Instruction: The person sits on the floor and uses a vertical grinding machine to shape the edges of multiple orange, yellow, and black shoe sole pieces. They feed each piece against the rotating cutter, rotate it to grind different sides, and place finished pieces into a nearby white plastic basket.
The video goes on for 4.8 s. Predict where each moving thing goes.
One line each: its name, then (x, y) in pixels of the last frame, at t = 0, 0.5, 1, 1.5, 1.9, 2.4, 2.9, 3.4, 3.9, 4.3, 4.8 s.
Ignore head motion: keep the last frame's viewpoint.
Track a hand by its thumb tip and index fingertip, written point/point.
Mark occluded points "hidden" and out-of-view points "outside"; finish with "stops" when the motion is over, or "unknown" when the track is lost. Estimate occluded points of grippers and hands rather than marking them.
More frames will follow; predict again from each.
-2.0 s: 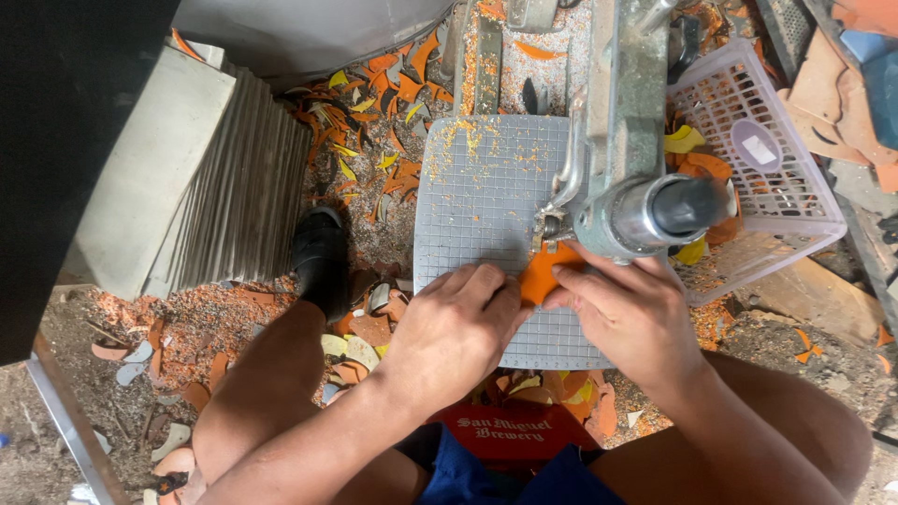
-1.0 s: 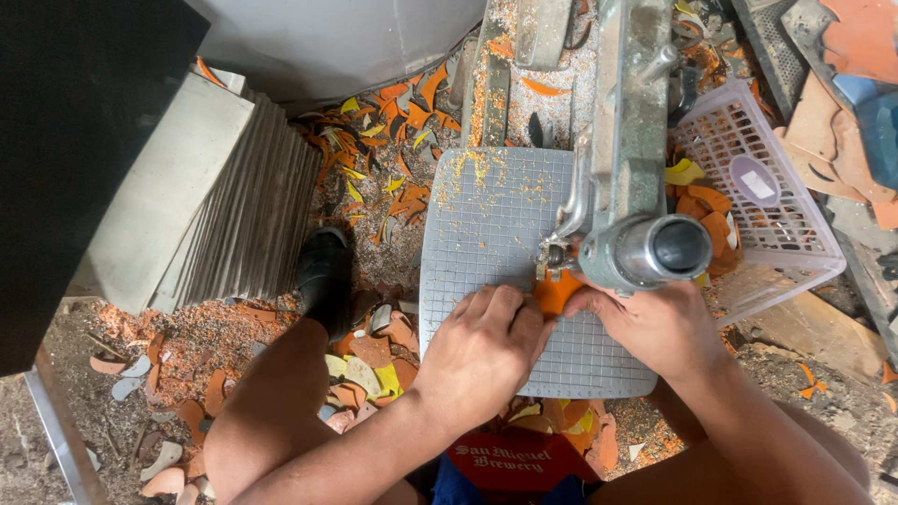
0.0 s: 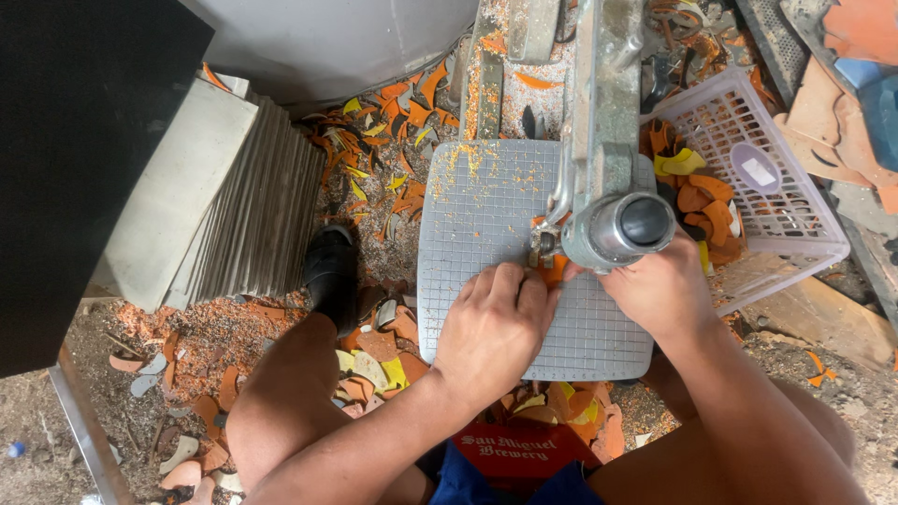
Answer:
orange sole piece: (554, 265) (550, 261) (551, 253) (546, 238) (539, 219) (537, 210) (536, 202) (543, 177) (701, 190) hidden hidden
thin orange offcut: hidden hidden hidden hidden hidden hidden hidden (522, 201) (519, 233) hidden hidden
left hand: (556, 300)/(532, 292) (483, 269)/(525, 223) (489, 267)/(525, 215) (481, 274)/(517, 214) (481, 275)/(513, 215) (490, 270)/(511, 212) (503, 262)/(511, 207) (502, 244)/(532, 208) (481, 225)/(512, 213) (387, 158)/(403, 134) (384, 199)/(374, 173)
right hand: (582, 254)/(578, 245) (533, 309)/(572, 285) (534, 296)/(582, 284) (547, 287)/(579, 276) (557, 278)/(574, 264) (561, 269)/(573, 231) (571, 255)/(573, 224) (585, 229)/(582, 197) (744, 255)/(779, 241) (576, 314)/(589, 302) (494, 344)/(497, 335)

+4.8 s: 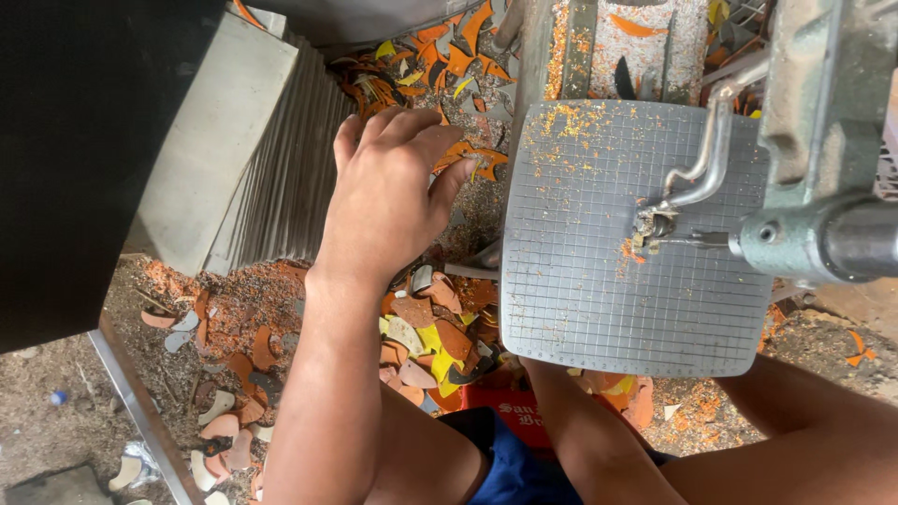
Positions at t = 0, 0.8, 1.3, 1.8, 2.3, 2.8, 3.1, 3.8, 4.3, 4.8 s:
orange sole piece: hidden (649, 305) (651, 290) (635, 279) (633, 279) (636, 275) (638, 273) (645, 263) (650, 254) (654, 249)
left hand: (467, 166)/(454, 136) (548, 200)/(546, 171) (619, 350)/(606, 300) (611, 327)/(598, 288) (613, 325)/(599, 289) (616, 326)/(598, 291) (621, 325)/(602, 293) (638, 310)/(614, 289) (645, 298)/(618, 279) (651, 289)/(622, 270)
right hand: (532, 317)/(534, 308) (700, 315)/(691, 277) (669, 330)/(675, 286) (666, 305)/(661, 278) (667, 301)/(660, 275) (663, 297)/(662, 275) (660, 292)/(664, 275) (680, 269)/(674, 252) (672, 259)/(686, 233) (677, 241)/(692, 221)

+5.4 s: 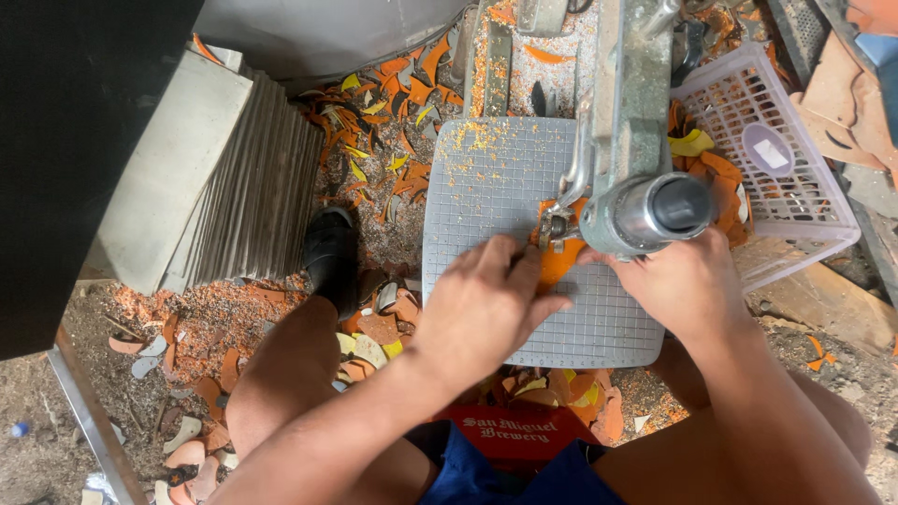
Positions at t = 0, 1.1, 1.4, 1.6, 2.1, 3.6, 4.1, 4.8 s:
orange sole piece: (560, 251) (557, 244) (558, 241) (556, 236) (551, 219) (538, 190) (543, 158) hidden
thin orange offcut: hidden hidden hidden hidden hidden hidden (543, 215) (506, 188)
left hand: (564, 308)/(535, 258) (511, 265)/(530, 222) (515, 267)/(531, 223) (517, 268)/(529, 221) (520, 269)/(525, 218) (518, 264)/(514, 214) (517, 239)/(530, 202) (484, 181)/(495, 169)
right hand: (595, 252)/(600, 239) (540, 294)/(585, 292) (545, 291)/(583, 278) (550, 288)/(584, 271) (562, 278)/(588, 255) (576, 251)/(590, 221) (600, 202)/(593, 151) (660, 271)/(681, 249)

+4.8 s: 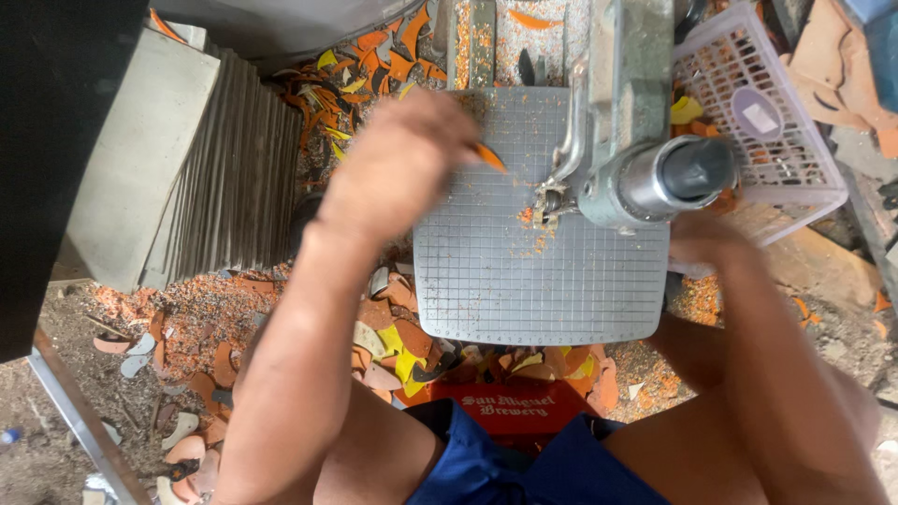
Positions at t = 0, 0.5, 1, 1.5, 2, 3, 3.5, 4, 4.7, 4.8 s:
orange sole piece: hidden hidden (481, 370) (578, 256) (554, 267) (540, 262) (540, 257) (548, 248) (554, 243) (555, 242)
left hand: (466, 150)/(476, 136) (392, 179)/(381, 150) (398, 191)/(387, 163) (433, 200)/(424, 177) (530, 328)/(528, 264) (509, 320)/(510, 272) (513, 311)/(513, 263) (536, 305)/(526, 261) (558, 296)/(538, 253) (560, 293)/(539, 249)
right hand: (649, 235)/(668, 212) (510, 291)/(522, 281) (489, 376)/(483, 371) (619, 352)/(605, 287) (560, 318)/(575, 269) (542, 295)/(556, 259) (546, 287)/(555, 255) (571, 281)/(567, 255) (580, 267)/(576, 239) (578, 267)/(577, 240)

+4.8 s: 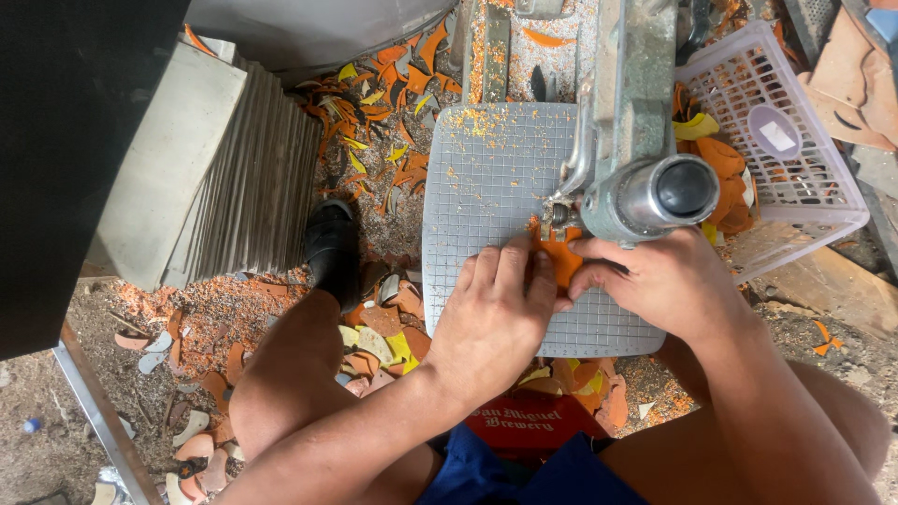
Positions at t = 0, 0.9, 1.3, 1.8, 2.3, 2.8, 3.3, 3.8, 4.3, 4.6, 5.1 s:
orange sole piece: (558, 252) (557, 246) (555, 237) (553, 222) (550, 206) (544, 187) (544, 178) (544, 175) (573, 115) (772, 113) hidden
thin orange offcut: hidden hidden hidden hidden hidden hidden hidden hidden (533, 182) (536, 201) hidden
left hand: (561, 304)/(542, 259) (536, 296)/(522, 241) (520, 275)/(534, 220) (521, 267)/(530, 209) (522, 262)/(528, 206) (524, 254)/(521, 197) (528, 253)/(518, 191) (529, 255)/(517, 187) (526, 228)/(556, 200) (534, 212)/(542, 200) (386, 141)/(363, 57)
right hand: (582, 279)/(581, 251) (563, 296)/(579, 258) (556, 278)/(572, 257) (571, 264)/(579, 247) (581, 250)/(580, 231) (587, 238)/(588, 223) (591, 223)/(593, 212) (590, 216)/(598, 202) (603, 186)/(633, 165) (763, 169)/(842, 143) (513, 323)/(520, 300)

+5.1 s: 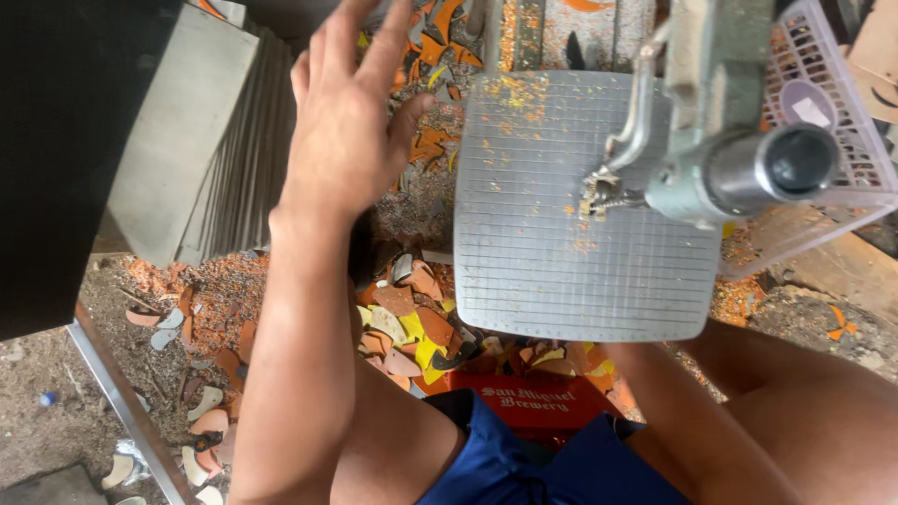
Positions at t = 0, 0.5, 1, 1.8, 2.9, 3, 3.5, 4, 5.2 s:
orange sole piece: hidden hidden (512, 368) (609, 321) (601, 250) (601, 249) (601, 245) (597, 246) (604, 227)
left hand: (422, 105)/(403, 10) (423, 135)/(413, 101) (448, 147)/(438, 120) (467, 161)/(458, 144) (567, 302)/(564, 265) (568, 301)/(564, 264) (573, 295)/(566, 261) (570, 296)/(562, 266) (596, 275)/(582, 244)
right hand: (526, 302)/(532, 280) (485, 340)/(487, 317) (526, 373)/(517, 345) (634, 331)/(633, 294) (613, 284)/(613, 254) (613, 283)/(614, 254) (622, 274)/(615, 248) (622, 272)/(609, 247) (642, 218)/(634, 195)

